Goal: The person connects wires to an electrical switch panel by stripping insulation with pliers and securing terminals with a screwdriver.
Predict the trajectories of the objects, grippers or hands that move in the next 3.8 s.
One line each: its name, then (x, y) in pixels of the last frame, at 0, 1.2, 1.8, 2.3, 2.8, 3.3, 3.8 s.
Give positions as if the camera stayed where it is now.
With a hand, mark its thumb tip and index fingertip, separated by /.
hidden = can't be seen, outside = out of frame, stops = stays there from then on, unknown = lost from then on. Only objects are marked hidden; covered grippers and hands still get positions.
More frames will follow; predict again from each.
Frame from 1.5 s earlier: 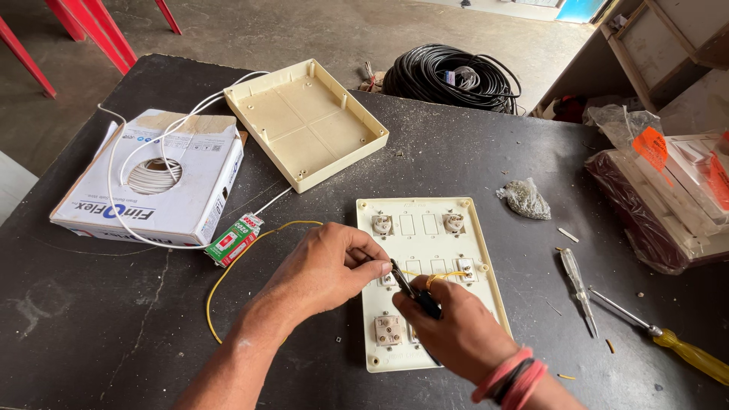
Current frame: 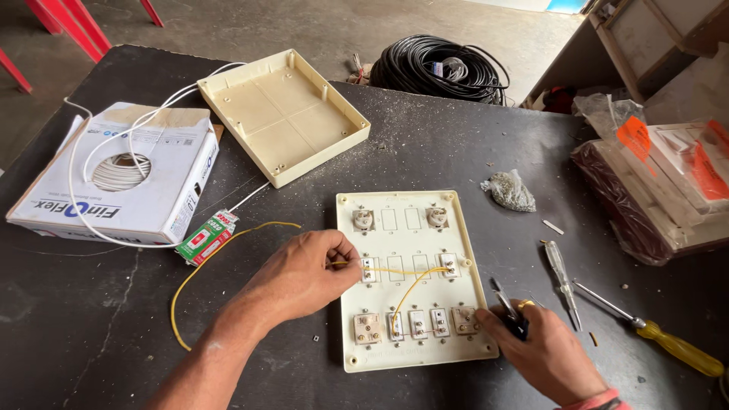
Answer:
blue-handled wire stripper: (511, 314) (383, 325) (384, 320) (393, 333) (382, 318) (411, 309) (405, 308)
long yellow wire: (180, 289) (189, 298) (187, 299) (190, 300) (204, 290) (190, 299) (198, 293)
left hand: (354, 268)/(344, 268) (373, 281)/(369, 278) (374, 280)/(371, 277) (375, 278)/(373, 276) (373, 279)/(360, 277) (388, 280)/(373, 277) (390, 289)/(371, 279)
right hand: (477, 317)/(502, 338) (391, 284)/(369, 323) (382, 284)/(369, 310) (378, 286)/(372, 323) (370, 308)/(373, 330) (384, 305)/(403, 331) (395, 307)/(404, 298)

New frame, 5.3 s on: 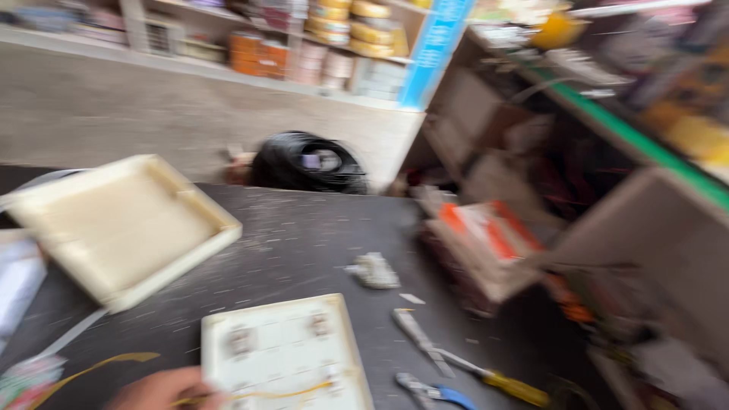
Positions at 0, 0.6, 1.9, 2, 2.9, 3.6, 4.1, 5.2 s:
blue-handled wire stripper: (435, 393) (435, 393) (435, 393) (435, 393) (435, 393) (435, 393) (435, 393) (417, 396)
red-handled pliers: hidden hidden outside outside outside outside outside (400, 366)
long yellow wire: (63, 382) outside outside outside outside outside outside outside
short yellow wire: hidden hidden hidden hidden hidden hidden (249, 403) (272, 397)
left hand: (224, 399)/(215, 394) (205, 404)/(198, 403) outside outside outside/(191, 409) outside/(195, 409) (83, 404)/(81, 375) (248, 382)/(256, 369)
right hand: (549, 308)/(536, 296) (483, 261)/(479, 252) outside outside outside outside outside outside/(416, 366)

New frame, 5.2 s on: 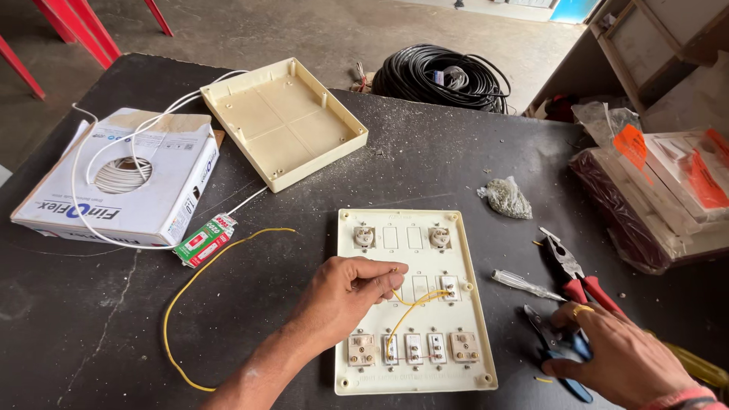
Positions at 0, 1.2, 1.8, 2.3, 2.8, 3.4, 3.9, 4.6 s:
blue-handled wire stripper: (558, 346) (448, 302) (447, 303) (531, 249) (519, 300) (516, 325) (522, 337) (522, 337)
short yellow wire: (412, 303) (410, 309) (412, 311) (414, 322) (406, 312) stops
left hand: (397, 282)/(401, 274) (408, 290)/(408, 286) (412, 294)/(413, 290) (404, 301)/(403, 296) (392, 291)/(389, 286) (378, 293)/(374, 291) (397, 300)/(394, 302) (394, 320)/(399, 297)
right hand: (543, 365)/(558, 318) (442, 318)/(448, 291) (440, 322)/(443, 282) (505, 247)/(497, 273) (514, 314)/(532, 317) (501, 329)/(536, 322) (405, 331)/(407, 311) (405, 325)/(406, 317)

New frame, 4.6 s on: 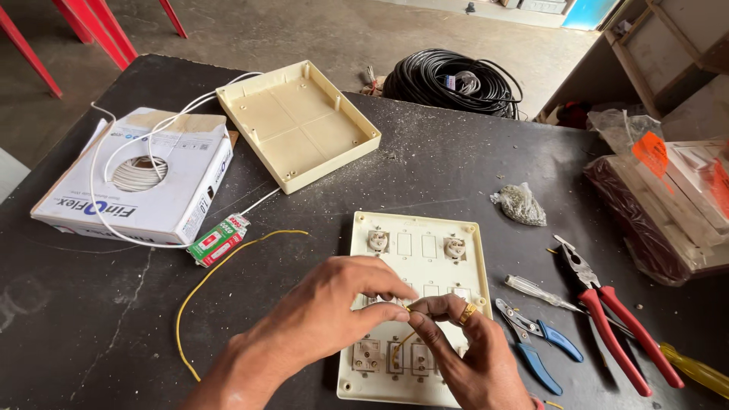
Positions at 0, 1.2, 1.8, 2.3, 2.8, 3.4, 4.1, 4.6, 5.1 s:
short yellow wire: (410, 309) (406, 307) (408, 309) (412, 303) (404, 301) (391, 304) stops
left hand: (402, 317)/(408, 295) (395, 310)/(395, 298) (388, 296)/(381, 313) (400, 301)/(392, 298) (367, 265)/(350, 266) (372, 303)/(370, 299) (375, 302)/(374, 293) (379, 301)/(368, 295) (368, 307)/(374, 293)
right hand: (412, 323)/(413, 315) (413, 322)/(410, 308) (414, 324)/(415, 307) (417, 317)/(417, 307) (410, 317)/(407, 301) (405, 311)/(400, 301) (403, 310)/(396, 302) (404, 304)/(401, 302) (402, 304)/(401, 299)

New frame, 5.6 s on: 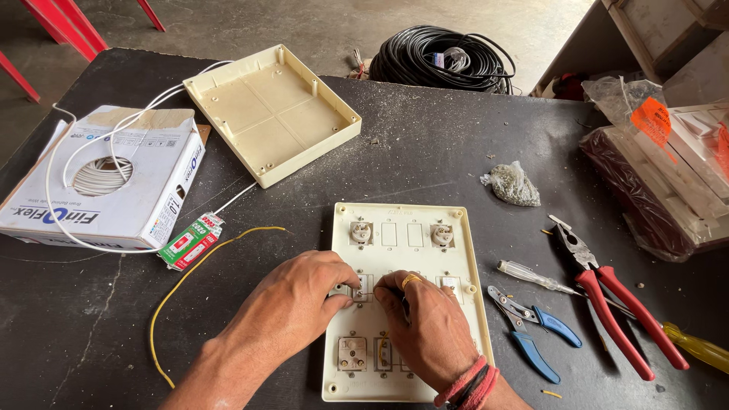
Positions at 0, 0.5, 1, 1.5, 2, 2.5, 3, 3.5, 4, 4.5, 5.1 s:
left hand: (347, 306)/(356, 286) (348, 305)/(353, 283) (369, 293)/(369, 291) (357, 273)/(347, 308) (365, 300)/(361, 300) (368, 306)/(366, 329) (345, 288)/(342, 283) (352, 303)/(359, 281) stops
right hand: (382, 295)/(382, 292) (379, 295)/(381, 297) (388, 296)/(390, 305) (390, 307)/(383, 307) (390, 304)/(384, 305) (387, 320)/(383, 302) (388, 312)/(382, 298) (391, 308)/(376, 293) (387, 309)/(373, 293) (379, 312)/(366, 292) (375, 308)/(377, 290)

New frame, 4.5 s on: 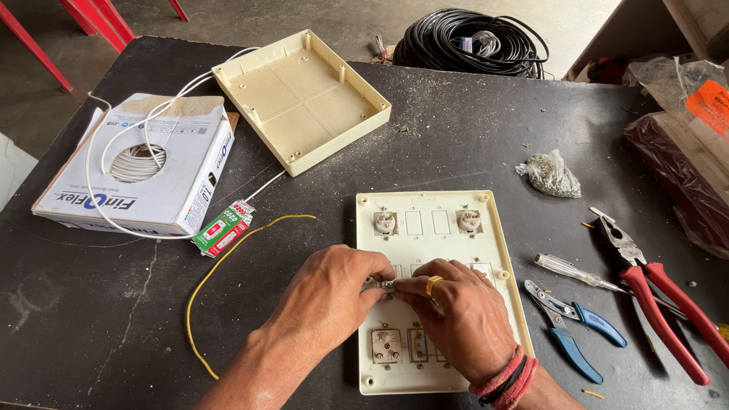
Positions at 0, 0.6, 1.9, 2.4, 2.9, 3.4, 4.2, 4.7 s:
clear tester screwdriver: (574, 272) (574, 272) (406, 253) (396, 267) (376, 270) (368, 277) (395, 269) (590, 274)
left hand: (382, 296)/(387, 275) (383, 292)/(387, 274) (375, 290)/(375, 280) (372, 291)/(374, 284) (374, 291)/(374, 282) (374, 291)/(374, 282) (374, 288)/(373, 274) (330, 330)/(325, 313)
right hand: (407, 302)/(394, 282) (404, 298)/(406, 280) (414, 281)/(426, 211) (406, 295)/(412, 232) (395, 291)/(385, 229) (395, 295)/(372, 240) (412, 269)/(425, 214) (601, 287)/(623, 285)

